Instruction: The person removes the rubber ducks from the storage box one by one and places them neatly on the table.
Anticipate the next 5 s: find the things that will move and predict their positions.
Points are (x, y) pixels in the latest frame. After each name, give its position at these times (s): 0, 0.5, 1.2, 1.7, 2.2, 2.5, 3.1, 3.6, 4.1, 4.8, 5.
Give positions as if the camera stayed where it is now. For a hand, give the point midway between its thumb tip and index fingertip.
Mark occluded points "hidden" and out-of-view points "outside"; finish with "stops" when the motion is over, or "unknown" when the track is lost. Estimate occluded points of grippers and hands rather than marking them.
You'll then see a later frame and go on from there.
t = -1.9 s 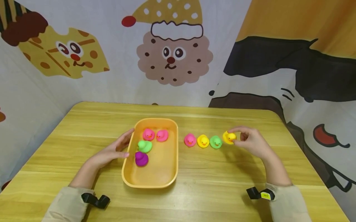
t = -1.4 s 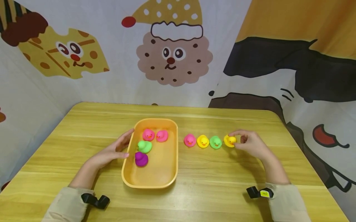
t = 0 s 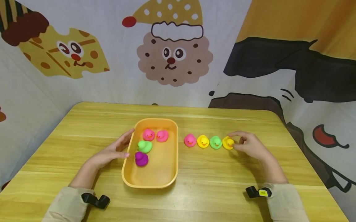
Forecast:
right hand: (231, 141) (226, 136) (200, 136) (179, 136) (164, 137) (162, 135) (160, 135) (159, 135) (159, 135) (164, 131) (166, 129)

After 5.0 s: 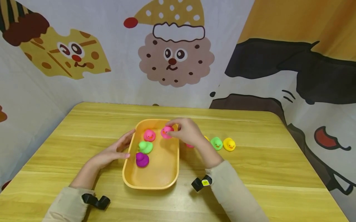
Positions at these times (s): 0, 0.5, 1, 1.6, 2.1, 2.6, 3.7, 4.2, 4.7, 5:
pink rubber duck: (167, 132) (175, 133) (189, 134) (207, 136) (224, 138) (233, 139) (243, 143) stops
right hand: (167, 130) (174, 133) (189, 135) (210, 138) (227, 140) (238, 141) (247, 144) stops

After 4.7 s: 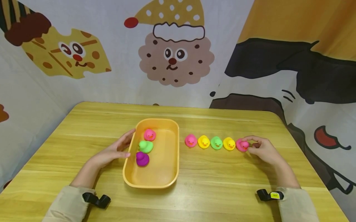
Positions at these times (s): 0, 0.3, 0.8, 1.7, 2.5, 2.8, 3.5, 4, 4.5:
right hand: (246, 146) (247, 145) (247, 138) (222, 139) (176, 137) (163, 136) (153, 134) stops

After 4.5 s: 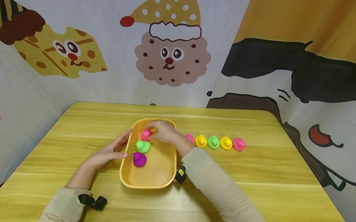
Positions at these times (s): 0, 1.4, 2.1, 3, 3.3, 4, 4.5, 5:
pink rubber duck: (146, 135) (146, 133) (149, 131) (170, 130) (179, 130) (203, 132) (221, 133) (234, 138)
right hand: (148, 134) (145, 133) (148, 132) (170, 131) (180, 132) (206, 134) (225, 136) (238, 140)

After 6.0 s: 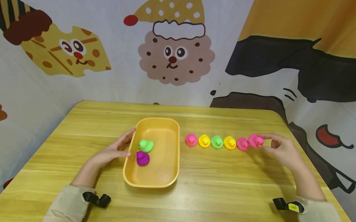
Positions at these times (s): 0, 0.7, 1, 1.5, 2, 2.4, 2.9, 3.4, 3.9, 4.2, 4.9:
right hand: (261, 142) (264, 145) (263, 146) (262, 147) (262, 145) (262, 138) (250, 136) (221, 138) (192, 142) (174, 146) (149, 150)

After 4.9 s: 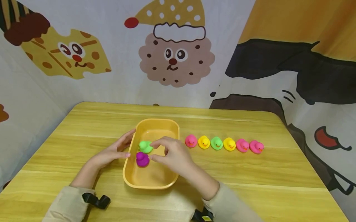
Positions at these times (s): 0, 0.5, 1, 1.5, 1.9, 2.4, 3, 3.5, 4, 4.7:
purple rubber duck: (142, 160) (142, 160) (142, 160) (142, 159) (143, 160) (143, 160) (144, 157) (147, 155) (157, 151) (182, 150)
right hand: (150, 152) (142, 155) (140, 155) (140, 156) (139, 158) (140, 158) (140, 156) (143, 155) (155, 152) (182, 151)

